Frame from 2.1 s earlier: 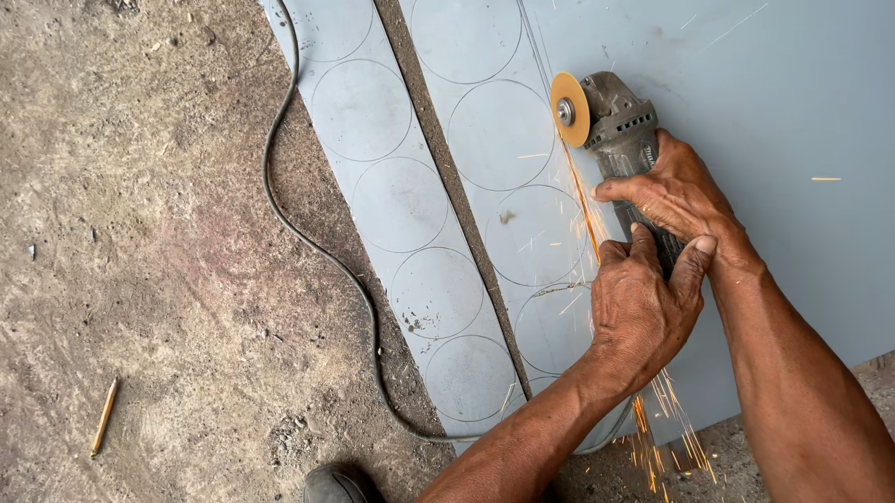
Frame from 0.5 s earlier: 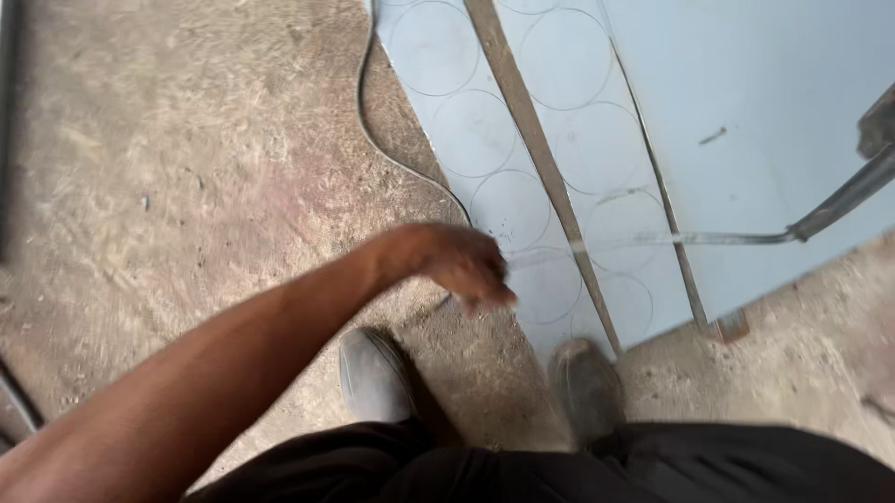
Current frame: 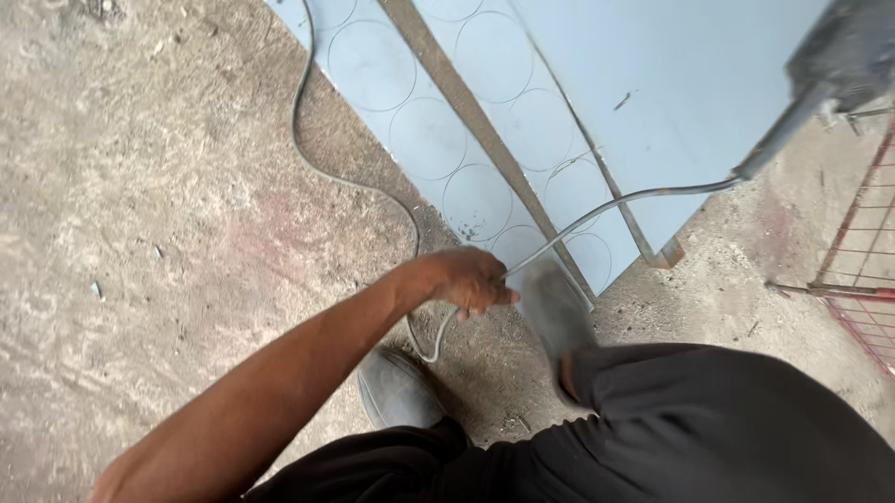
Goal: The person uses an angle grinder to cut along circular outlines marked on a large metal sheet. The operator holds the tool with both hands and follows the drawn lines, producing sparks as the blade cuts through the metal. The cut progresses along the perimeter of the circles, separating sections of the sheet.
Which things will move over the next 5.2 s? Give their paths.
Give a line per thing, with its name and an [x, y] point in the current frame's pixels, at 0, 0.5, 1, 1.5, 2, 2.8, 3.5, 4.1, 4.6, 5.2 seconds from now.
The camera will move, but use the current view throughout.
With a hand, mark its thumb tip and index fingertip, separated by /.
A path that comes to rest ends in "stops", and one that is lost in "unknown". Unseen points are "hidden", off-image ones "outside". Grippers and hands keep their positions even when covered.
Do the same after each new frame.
angle grinder with orange disc: [846, 56] [699, 37] [599, 72] [589, 74] [587, 73] [584, 67] stops
gray power cord: [399, 204] [396, 192] [382, 197] stops
left hand: [531, 301]/[500, 309] [510, 279]/[484, 279] [620, 153]/[575, 136] [649, 147]/[595, 138] [647, 133]/[592, 129] [653, 119]/[590, 123] [658, 117]/[596, 120] [669, 112]/[607, 121] [675, 111]/[602, 117] [694, 119]/[613, 124]
right hand: outside [659, 77]/[675, 23] [584, 98]/[585, 57] [581, 100]/[584, 67] [579, 103]/[587, 71] [575, 97]/[581, 62] [574, 94]/[578, 58] [575, 95]/[581, 60] [573, 94]/[580, 59] [568, 89]/[572, 50]

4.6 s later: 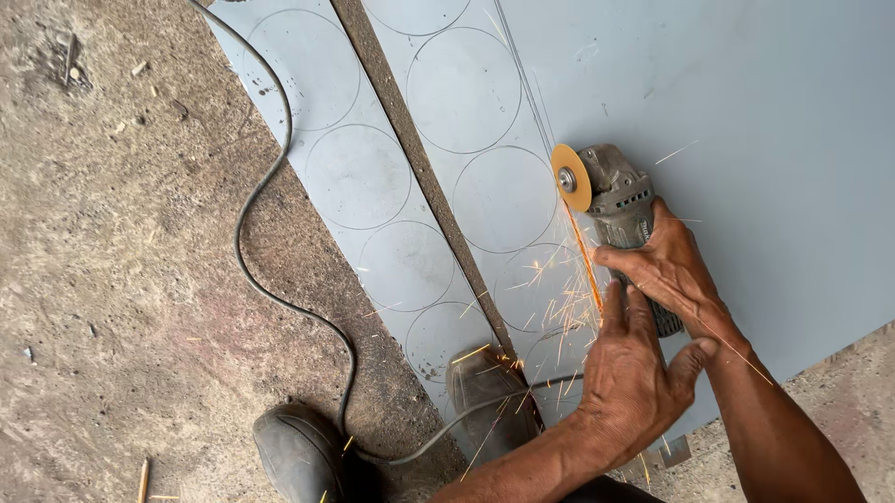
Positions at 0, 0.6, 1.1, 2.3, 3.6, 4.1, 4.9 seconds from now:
angle grinder with orange disc: [622, 221] [620, 220] [618, 217] [615, 203] [614, 196] [614, 191] [611, 179]
left hand: [709, 348]/[623, 294] [733, 368]/[637, 304] [741, 378]/[641, 311] [744, 372]/[641, 306] [741, 363]/[642, 303] [737, 359]/[639, 296] [736, 351]/[638, 288]
right hand: [594, 256]/[627, 202] [586, 253]/[617, 192] [589, 252]/[618, 204] [587, 242]/[614, 183] [585, 234]/[611, 183] [580, 230]/[607, 170] [577, 215]/[609, 157]

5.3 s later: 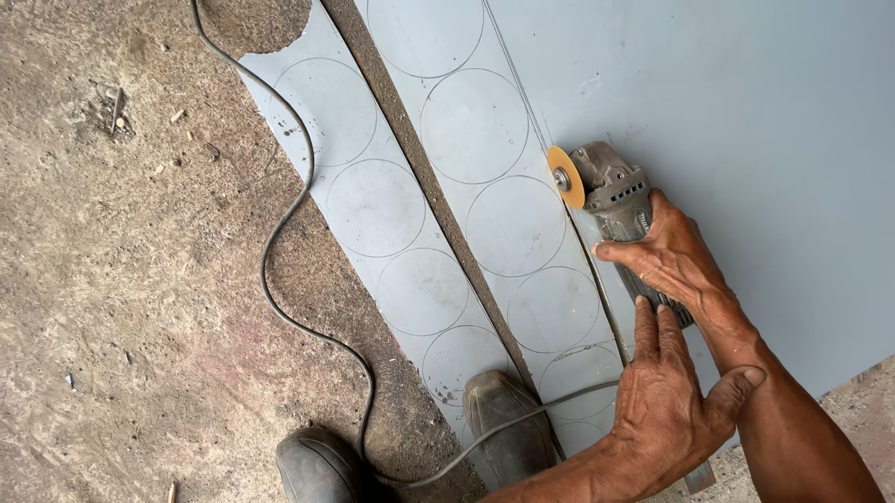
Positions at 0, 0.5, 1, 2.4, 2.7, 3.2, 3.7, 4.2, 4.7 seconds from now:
angle grinder with orange disc: [621, 212] [618, 211] [619, 210] [615, 201] [614, 198] [612, 188] [612, 195] [608, 178] [611, 193]
left hand: [763, 379]/[655, 315] [760, 377]/[654, 314] [758, 379]/[652, 314] [756, 370]/[648, 306] [757, 365]/[648, 304] [753, 359]/[647, 296] [758, 361]/[645, 298] [747, 350]/[642, 289] [763, 357]/[647, 295]
right hand: [590, 252]/[625, 202] [590, 247]/[620, 197] [592, 250]/[623, 205] [590, 242]/[616, 196] [588, 240]/[613, 193] [583, 233]/[612, 182] [581, 234]/[610, 184] [573, 218]/[603, 169] [582, 236]/[616, 181]

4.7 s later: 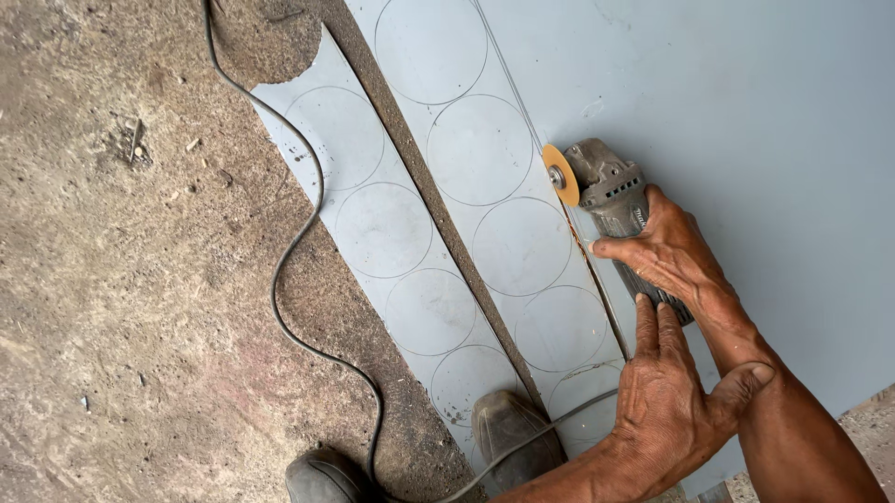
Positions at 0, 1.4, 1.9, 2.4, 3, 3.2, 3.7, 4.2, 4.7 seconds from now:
angle grinder with orange disc: [617, 210] [611, 200] [614, 191] [611, 194] [612, 191] [613, 190] [613, 193] [611, 177] [609, 177]
left hand: [775, 374]/[656, 311] [758, 360]/[643, 301] [762, 363]/[649, 297] [767, 362]/[648, 298] [763, 364]/[652, 299] [763, 362]/[653, 297] [762, 360]/[651, 297] [759, 348]/[646, 289] [759, 351]/[644, 293]
right hand: [589, 252]/[621, 197] [575, 236]/[611, 167] [579, 234]/[613, 182] [582, 236]/[610, 186] [582, 234]/[612, 187] [580, 233]/[609, 184] [570, 231]/[605, 182] [571, 218]/[602, 165] [563, 215]/[603, 160]

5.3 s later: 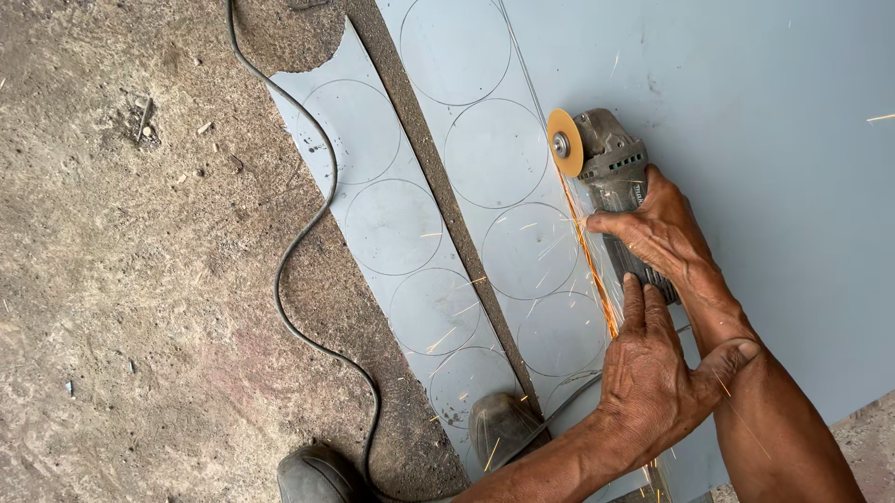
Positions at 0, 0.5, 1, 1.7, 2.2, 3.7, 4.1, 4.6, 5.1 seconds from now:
angle grinder with orange disc: [617, 183] [616, 184] [614, 179] [614, 178] [612, 175] [608, 158] [609, 159] [607, 155] [606, 151]
left hand: [754, 355]/[644, 295] [753, 353]/[646, 290] [750, 350]/[644, 292] [751, 347]/[644, 289] [747, 346]/[641, 282] [747, 325]/[641, 271] [747, 325]/[641, 272] [747, 320]/[638, 267] [748, 316]/[640, 263]
right hand: [570, 218]/[605, 171] [575, 221]/[609, 175] [579, 221]/[608, 180] [580, 220]/[609, 172] [579, 217]/[609, 172] [569, 201]/[601, 150] stops

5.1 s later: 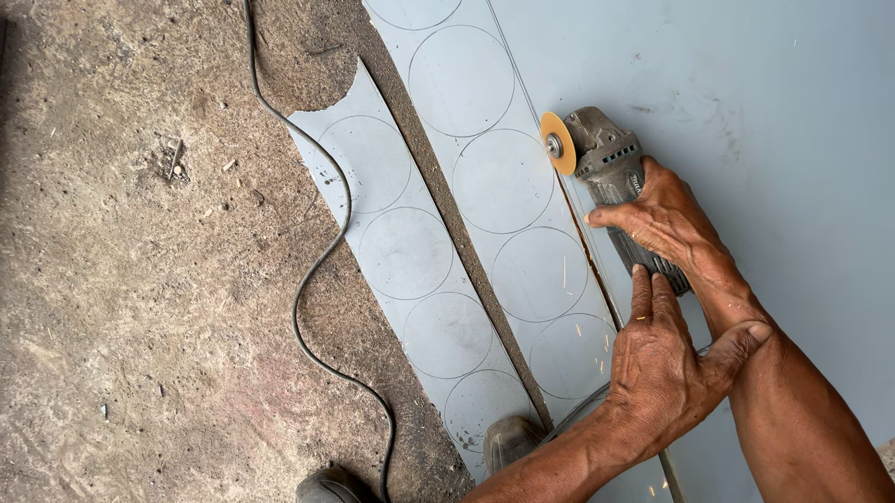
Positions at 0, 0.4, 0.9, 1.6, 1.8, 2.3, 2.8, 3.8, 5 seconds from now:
angle grinder with orange disc: [614, 175] [612, 172] [611, 168] [608, 163] [609, 162] [606, 157] [604, 150] [603, 153] [599, 147]
left hand: [766, 340]/[654, 284] [763, 336]/[650, 280] [761, 329]/[647, 274] [758, 323]/[646, 268] [760, 321]/[646, 268] [755, 317]/[643, 266] [750, 311]/[640, 263] [754, 306]/[641, 261] [747, 299]/[639, 256]
right hand: [578, 220]/[606, 169] [577, 218]/[607, 163] [568, 211]/[600, 153] [575, 209]/[608, 164] [572, 207]/[602, 155] [570, 199]/[599, 154] [566, 194]/[593, 141] [563, 195]/[594, 144] [561, 186]/[588, 141]

